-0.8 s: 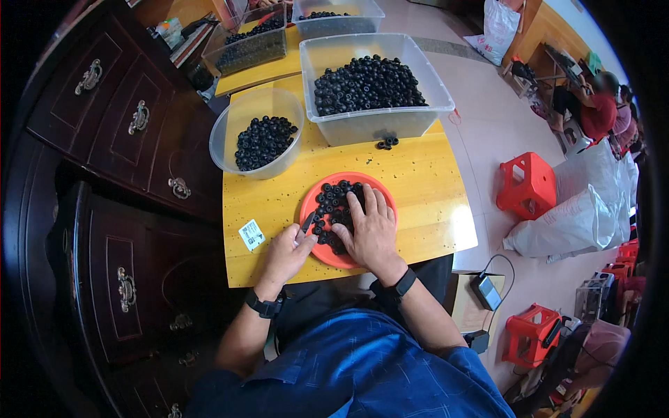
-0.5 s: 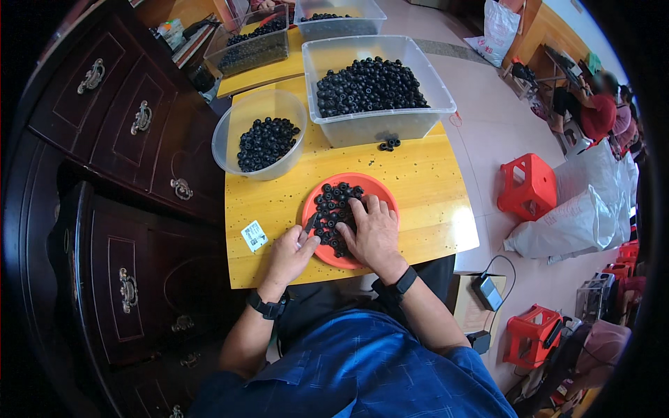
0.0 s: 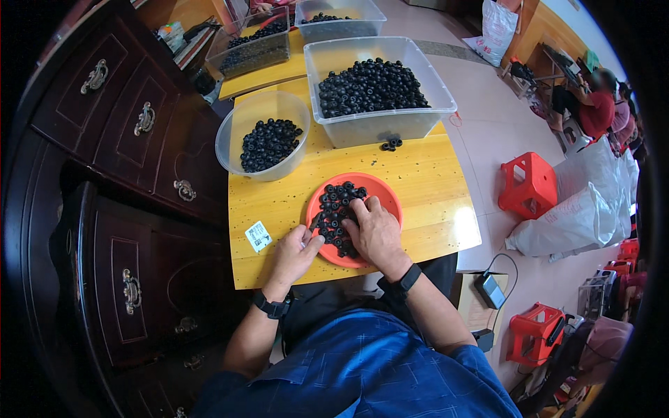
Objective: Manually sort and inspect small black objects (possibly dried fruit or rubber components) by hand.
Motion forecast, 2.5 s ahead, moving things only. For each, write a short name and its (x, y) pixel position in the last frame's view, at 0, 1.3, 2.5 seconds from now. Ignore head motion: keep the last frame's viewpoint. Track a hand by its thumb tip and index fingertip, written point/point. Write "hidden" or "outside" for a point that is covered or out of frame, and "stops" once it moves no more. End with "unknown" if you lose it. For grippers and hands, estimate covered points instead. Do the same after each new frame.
small trimming knife: (315, 223) (309, 225) (336, 220)
handful of small black rings: hidden (379, 214) (366, 224)
left hand: (321, 239)/(307, 246) (323, 241)/(306, 242) (345, 230)/(339, 218)
right hand: (348, 222)/(356, 206) (391, 184)/(382, 186) (374, 204)/(364, 204)

